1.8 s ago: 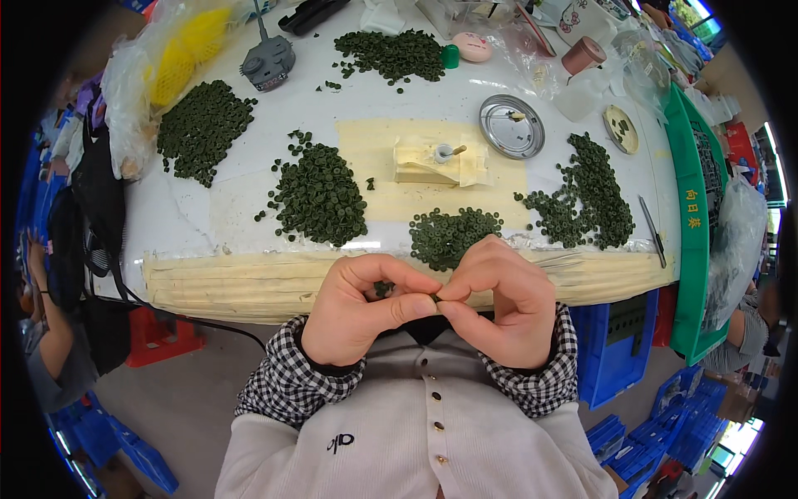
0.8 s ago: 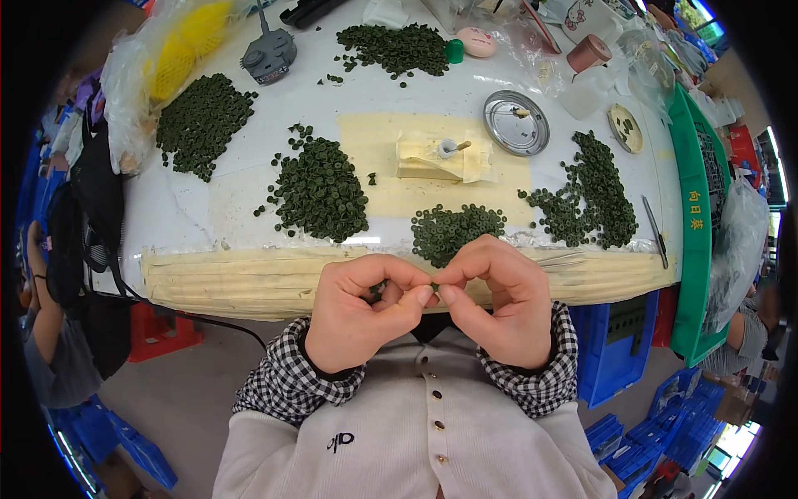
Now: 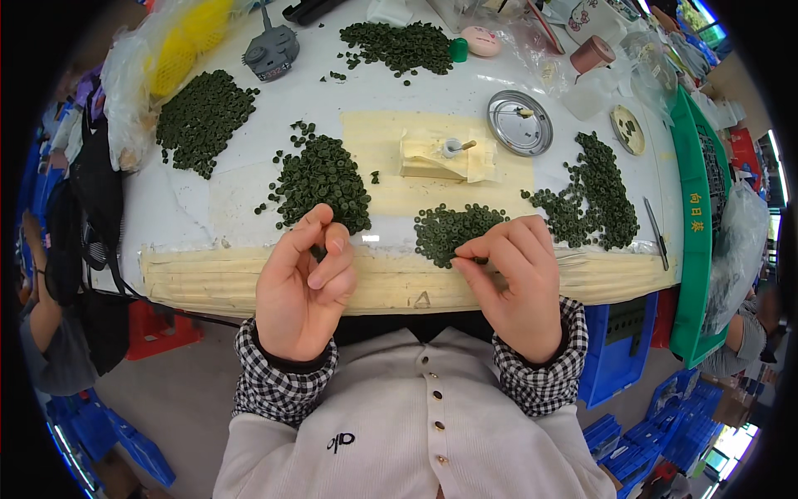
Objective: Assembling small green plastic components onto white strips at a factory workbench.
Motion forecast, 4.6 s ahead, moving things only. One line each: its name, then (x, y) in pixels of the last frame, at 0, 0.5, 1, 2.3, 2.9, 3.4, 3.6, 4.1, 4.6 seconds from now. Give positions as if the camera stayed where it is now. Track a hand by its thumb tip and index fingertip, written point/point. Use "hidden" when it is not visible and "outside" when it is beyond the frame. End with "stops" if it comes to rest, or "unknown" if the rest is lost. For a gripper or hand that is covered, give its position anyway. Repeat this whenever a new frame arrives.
handful of small green plastic parts: (317, 252) (327, 280) (371, 303) (379, 275) (378, 278) (372, 277) (382, 284) (382, 287) (376, 293)
small green plastic wheel: hidden hidden hidden (447, 270) (437, 273) (428, 273) (437, 291) stops
left hand: (310, 225)/(326, 212) (322, 223)/(347, 201) (383, 234)/(433, 234) (406, 271)/(423, 252) (422, 286)/(425, 264) (418, 285)/(422, 265) (425, 292)/(431, 276) stops
right hand: (469, 262)/(476, 253) (475, 258)/(480, 253) (477, 254)/(477, 241) (456, 278)/(464, 270) (452, 276)/(460, 268) (448, 285)/(448, 273) (453, 294)/(451, 280) stops

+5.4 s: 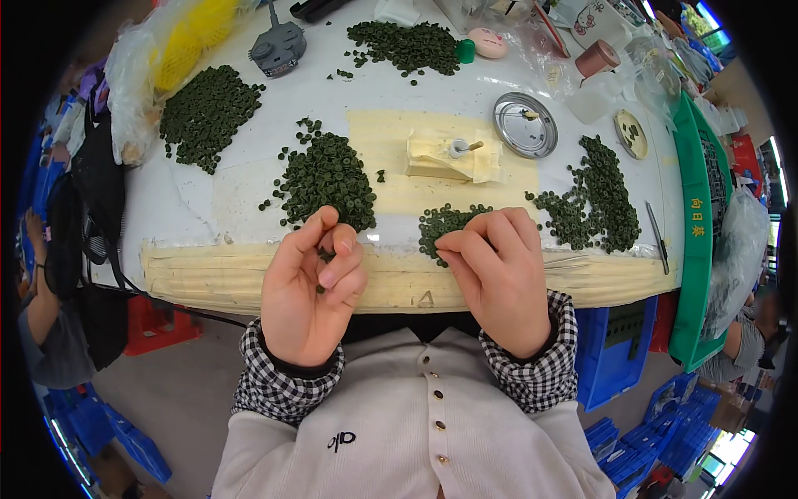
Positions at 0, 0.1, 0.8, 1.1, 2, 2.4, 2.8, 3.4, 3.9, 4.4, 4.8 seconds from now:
handful of small green plastic parts: (324, 258) (333, 277) (366, 288) (379, 292) hidden hidden (395, 280) (389, 290) (385, 297) (383, 298) (357, 288)
small green plastic wheel: hidden hidden hidden hidden (456, 268) (453, 272) (441, 276) (447, 296) (448, 297) (447, 294) (398, 237)
left hand: (314, 225)/(334, 213) (333, 230)/(349, 202) (372, 236)/(403, 249) (382, 243)/(410, 242) (405, 264)/(426, 246) (413, 269)/(432, 249) (423, 276)/(438, 261) (432, 292)/(446, 280) (434, 301)/(441, 297) (431, 301)/(434, 296) (378, 244)/(394, 247)
right hand: (454, 255)/(457, 245) (453, 251)/(454, 242) (466, 251)/(466, 237) (472, 250)/(472, 233) (468, 274)/(472, 264) (463, 280)/(470, 270) (456, 279)/(463, 267) (459, 302)/(464, 288) (459, 303)/(465, 292) (460, 298)/(460, 286) (493, 259)/(500, 246)

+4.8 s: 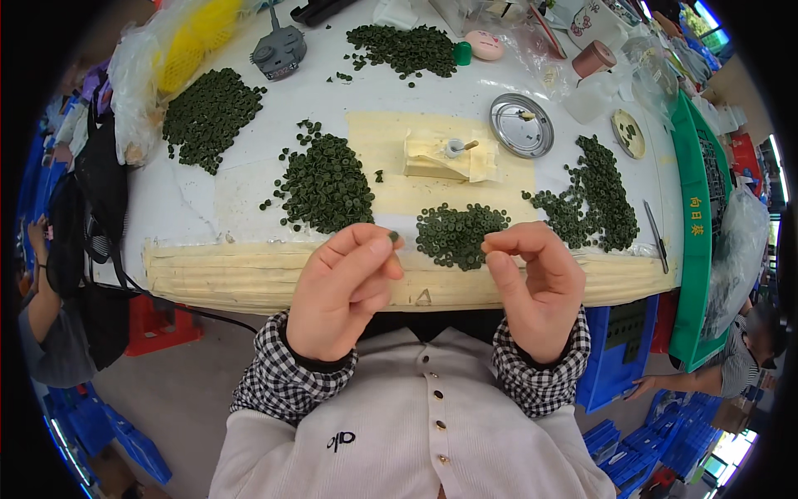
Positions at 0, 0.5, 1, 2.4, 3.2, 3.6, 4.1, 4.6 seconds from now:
handful of small green plastic parts: (354, 286) (321, 272) hidden hidden (387, 278) (382, 277) (383, 276) (393, 290)
small green plastic wheel: hidden hidden hidden (447, 262) (438, 273) (434, 273) (431, 277) (442, 302)
left hand: (374, 242)/(390, 246) (323, 228)/(340, 201) (378, 235)/(418, 237) (401, 263)/(418, 245) (420, 280)/(425, 266) (414, 275)/(419, 262) (416, 278)/(423, 269) (429, 303)/(435, 298)
right hand: (489, 257)/(495, 244) (452, 250)/(456, 241) (462, 251)/(461, 238) (458, 271)/(457, 255) (451, 279)/(452, 267) (447, 282)/(448, 267) (442, 294)/(444, 278) (448, 310)/(453, 297)

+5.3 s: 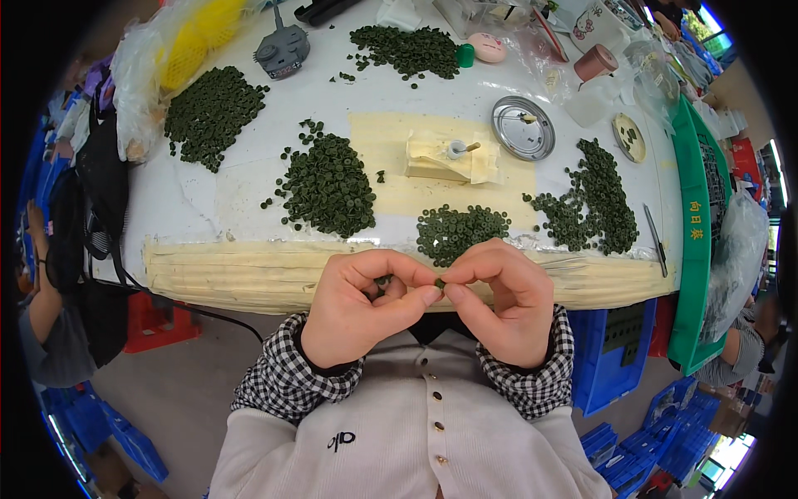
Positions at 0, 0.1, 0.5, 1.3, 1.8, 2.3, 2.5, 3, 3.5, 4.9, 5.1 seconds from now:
handful of small green plastic parts: (382, 283) (382, 283) (376, 291) (380, 281) (373, 274) (318, 265) (324, 273) hidden hidden (388, 279) (384, 280)
small green plastic wheel: (440, 283) (440, 283) (442, 282) (439, 279) (428, 267) hidden hidden hidden hidden hidden hidden
small green plastic wheel: hidden hidden hidden hidden hidden hidden hidden hidden (460, 261) (439, 272) (437, 273)
left hand: (427, 293)/(431, 286) (428, 294)/(429, 286) (428, 294)/(431, 285) (427, 290)/(430, 281) (415, 273)/(418, 264) (321, 215)/(333, 190) (324, 222)/(344, 202) (392, 235)/(429, 236) (403, 240)/(436, 236) (426, 284)/(428, 262) (426, 283)/(429, 261)
right hand: (455, 288)/(453, 278) (453, 288)/(454, 277) (453, 288)/(451, 274) (454, 282)/(452, 272) (456, 272)/(456, 260) (445, 255)/(452, 244) (440, 251)/(448, 245) (470, 250)/(477, 239) (471, 260)/(469, 245) (454, 275)/(460, 263) (452, 278)/(455, 265)

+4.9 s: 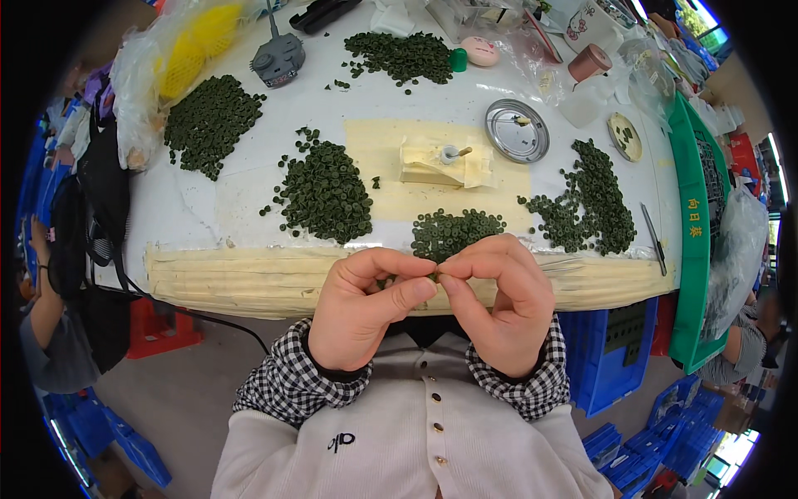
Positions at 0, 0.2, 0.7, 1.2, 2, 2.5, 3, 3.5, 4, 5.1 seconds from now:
handful of small green plastic parts: (384, 283) (380, 285) (393, 296) (384, 296) (379, 302) (327, 253) hidden hidden hidden hidden
small green plastic wheel: (434, 276) (432, 277) (441, 311) (441, 293) (440, 293) hidden hidden hidden hidden hidden
small green plastic wheel: hidden hidden hidden hidden hidden hidden hidden (446, 258) (447, 263) (433, 271)
left hand: (421, 288)/(424, 267) (422, 287)/(424, 266) (426, 313)/(436, 293) (428, 298)/(434, 295) (425, 298)/(431, 290) (315, 221)/(332, 211) (350, 231)/(381, 221) (391, 250)/(421, 234) (392, 258)/(415, 243) (415, 268)/(436, 272)
right hand: (449, 279)/(454, 266) (447, 281)/(449, 268) (450, 314)/(453, 300) (449, 301)/(455, 286) (452, 298)/(455, 285) (463, 263)/(465, 250) (452, 253)/(451, 244) (460, 262)/(456, 243) (458, 266)/(459, 252) (447, 281)/(451, 267)

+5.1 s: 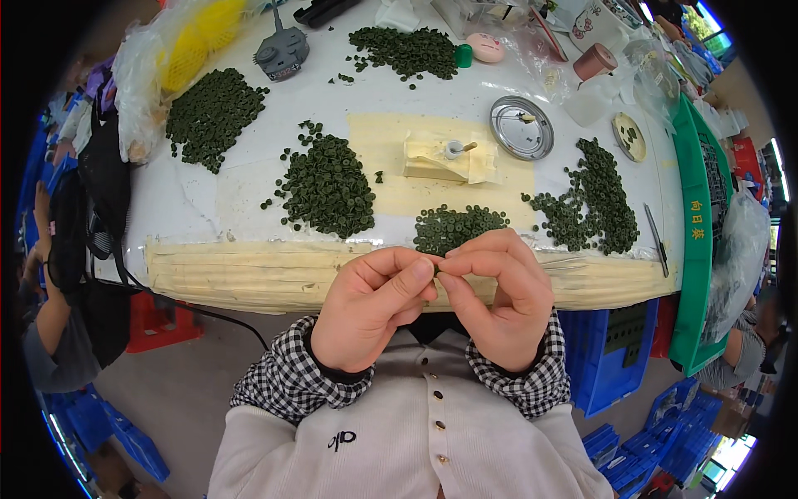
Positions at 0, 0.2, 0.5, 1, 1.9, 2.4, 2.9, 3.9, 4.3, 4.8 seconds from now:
small green plastic wheel: (435, 267) (429, 268) (438, 287) (442, 285) (438, 282) hidden hidden hidden hidden hidden
left hand: (417, 263)/(438, 268) (410, 259)/(429, 269) (422, 273)/(436, 290) (429, 290)/(440, 288) (425, 291)/(429, 282) (347, 220)/(365, 227) (357, 240)/(370, 205) (412, 260)/(434, 249) (412, 271)/(430, 263) (416, 272)/(443, 264)
right hand: (449, 277)/(453, 263) (442, 279)/(443, 269) (442, 296)/(447, 279) (446, 292)/(456, 278) (451, 289)/(451, 278) (468, 259)/(473, 246) (442, 262)/(446, 251) (465, 270)/(470, 271) (463, 270)/(466, 273) (459, 268)/(465, 269)

